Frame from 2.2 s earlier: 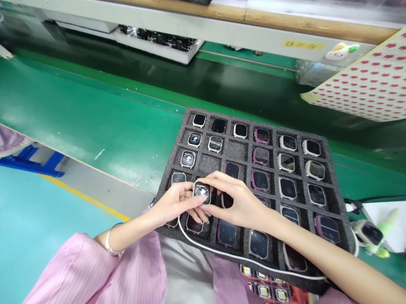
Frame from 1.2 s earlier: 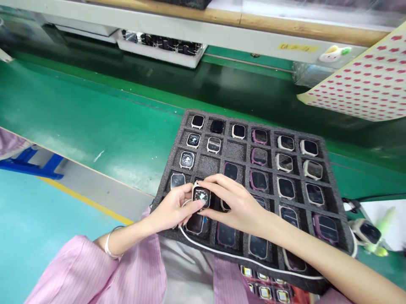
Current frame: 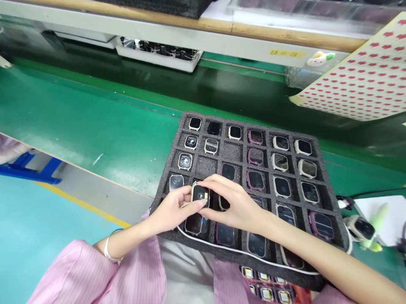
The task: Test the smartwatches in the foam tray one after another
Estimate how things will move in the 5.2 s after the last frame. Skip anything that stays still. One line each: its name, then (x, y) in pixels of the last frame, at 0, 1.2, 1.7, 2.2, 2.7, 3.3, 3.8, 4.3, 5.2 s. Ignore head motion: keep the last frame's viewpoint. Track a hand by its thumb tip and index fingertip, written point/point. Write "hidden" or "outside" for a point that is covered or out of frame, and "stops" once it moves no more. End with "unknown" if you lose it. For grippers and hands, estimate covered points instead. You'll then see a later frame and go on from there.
silver smartwatch: (200, 196) (198, 209) (199, 204) (201, 198) (200, 198) (203, 196) (225, 170) (210, 168) (210, 167)
purple smartwatch: (228, 171) (228, 171) (228, 171) (228, 171) (228, 171) (228, 171) hidden hidden (239, 185)
left hand: (207, 204)/(204, 199) (198, 209)/(203, 212) (200, 205)/(206, 205) (204, 203)/(204, 201) (200, 201)/(199, 199) (205, 200)/(203, 199) (234, 171)/(228, 173) (221, 206)/(223, 196) (245, 203)/(243, 187)
right hand: (201, 206)/(196, 187) (208, 206)/(196, 197) (206, 211)/(196, 193) (203, 213)/(194, 186) (201, 209)/(192, 186) (204, 208)/(196, 185) (228, 181)/(222, 161) (214, 176)/(212, 160) (243, 192)/(243, 177)

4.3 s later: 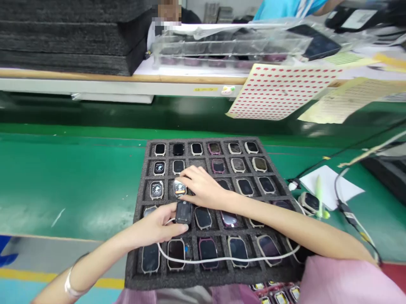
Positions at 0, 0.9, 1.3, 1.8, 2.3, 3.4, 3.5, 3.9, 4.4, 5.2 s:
purple smartwatch: hidden (204, 198) (201, 194) (198, 199) (198, 201) (199, 202) (199, 202) (199, 202) (202, 198) (205, 186)
black charger with white cable: (184, 212) hidden hidden hidden hidden hidden hidden hidden hidden (214, 194)
left hand: (190, 226)/(194, 213) (211, 214)/(208, 198) (206, 206)/(205, 200) (205, 204)/(205, 199) (205, 206)/(203, 203) (204, 208)/(202, 203) (204, 208)/(202, 203) (205, 208)/(203, 203) (204, 207)/(204, 198) (224, 213)/(223, 196)
right hand: (183, 195)/(178, 180) (208, 204)/(205, 190) (203, 202)/(196, 187) (200, 207)/(193, 192) (199, 211)/(194, 194) (199, 213)/(196, 195) (200, 213)/(196, 195) (199, 213)/(196, 195) (204, 205)/(199, 189) (231, 193)/(227, 180)

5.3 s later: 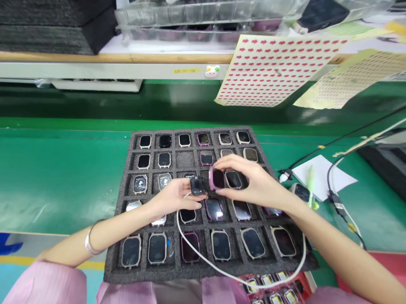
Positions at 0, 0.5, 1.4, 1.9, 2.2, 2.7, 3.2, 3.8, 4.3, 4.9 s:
purple smartwatch: (217, 178) (200, 188) (199, 192) (199, 192) (200, 193) (215, 178) (207, 178) stops
silver smartwatch: (233, 179) (233, 179) (233, 179) (233, 179) (233, 179) (233, 179) (235, 178) (213, 191) (202, 188) (197, 187)
black charger with white cable: (197, 186) hidden hidden hidden hidden (196, 187) (214, 191) hidden hidden hidden
left hand: (205, 208)/(207, 188) (209, 199)/(208, 189) (207, 199)/(205, 194) (207, 200)/(204, 194) (207, 200)/(204, 194) (208, 198)/(203, 192) (226, 212)/(225, 194) (224, 199)/(221, 193) (208, 196)/(208, 194) (203, 191)/(204, 186)
right hand: (216, 188)/(211, 173) (207, 196)/(196, 181) (201, 202)/(196, 185) (200, 203)/(197, 185) (201, 203)/(197, 186) (222, 186)/(215, 170) (235, 187)/(231, 173) (215, 202)/(209, 185) (201, 198)/(198, 182) (204, 176)/(199, 177)

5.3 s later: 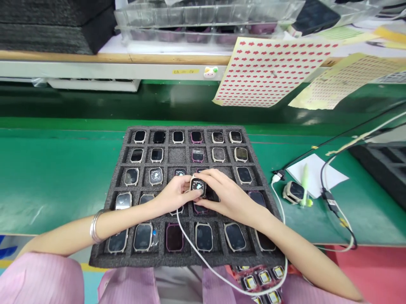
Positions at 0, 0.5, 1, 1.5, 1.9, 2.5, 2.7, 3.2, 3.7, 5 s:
silver smartwatch: (198, 187) (211, 189) (228, 176) stops
silver smartwatch: (244, 175) (244, 175) (255, 176) (250, 170) (214, 190) (212, 192) (211, 194) (212, 195) (212, 196) (245, 177)
black charger with white cable: hidden hidden (218, 188) (215, 192) hidden hidden hidden hidden hidden (215, 196)
left hand: (206, 192)/(204, 189) (221, 193)/(216, 190) (233, 202)/(223, 188) (228, 217)/(225, 195) (221, 217)/(222, 190) (224, 197)/(217, 196) (222, 200)/(220, 195) (225, 203)/(219, 197) (225, 203)/(220, 196) (225, 218)/(223, 202)
right hand: (200, 200)/(193, 176) (212, 198)/(207, 180) (257, 183)/(243, 172) (247, 182)/(246, 168) (213, 200)/(209, 184) (209, 202)/(209, 186) (208, 205)/(208, 187) (209, 207)/(209, 191) (208, 210)/(209, 191) (262, 212)/(258, 198)

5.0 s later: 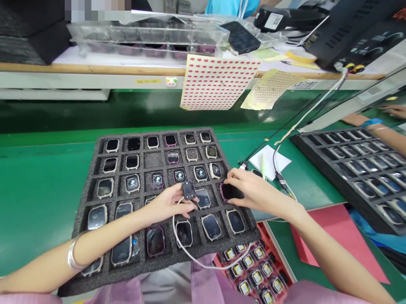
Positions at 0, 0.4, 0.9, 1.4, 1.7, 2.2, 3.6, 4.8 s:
purple smartwatch: (228, 191) (187, 194) (185, 197) (186, 199) (186, 199) (224, 193) (220, 192) (220, 192)
silver smartwatch: (203, 198) (203, 198) (203, 198) (203, 198) (203, 198) (203, 198) (173, 205) (173, 207)
left hand: (197, 208)/(196, 195) (194, 215)/(195, 193) (194, 202)/(193, 195) (196, 203)/(192, 198) (196, 202)/(192, 197) (196, 207)/(194, 201) (184, 212)/(181, 211) (186, 214)/(181, 212)
right hand: (231, 198)/(226, 187) (190, 202)/(185, 190) (188, 205)/(181, 191) (188, 206)/(182, 190) (188, 207)/(182, 190) (226, 199)/(221, 185) (178, 212)/(172, 197) (178, 218)/(173, 197)

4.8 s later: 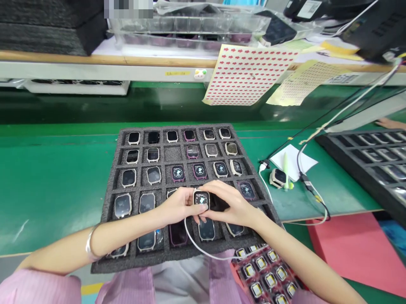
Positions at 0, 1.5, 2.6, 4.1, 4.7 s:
silver smartwatch: (201, 201) hidden (228, 189) stops
purple smartwatch: hidden (202, 197) (185, 200) (200, 195) (197, 197)
black charger with white cable: hidden (187, 202) hidden (169, 217) (164, 215)
left hand: (215, 209)/(207, 207) (196, 219)/(195, 208) (195, 205)/(190, 208) (181, 229)/(180, 221) (172, 233)/(177, 216)
right hand: (203, 213)/(199, 191) (204, 207)/(197, 192) (190, 208)/(181, 192) (203, 201)/(197, 186) (179, 211)/(173, 193)

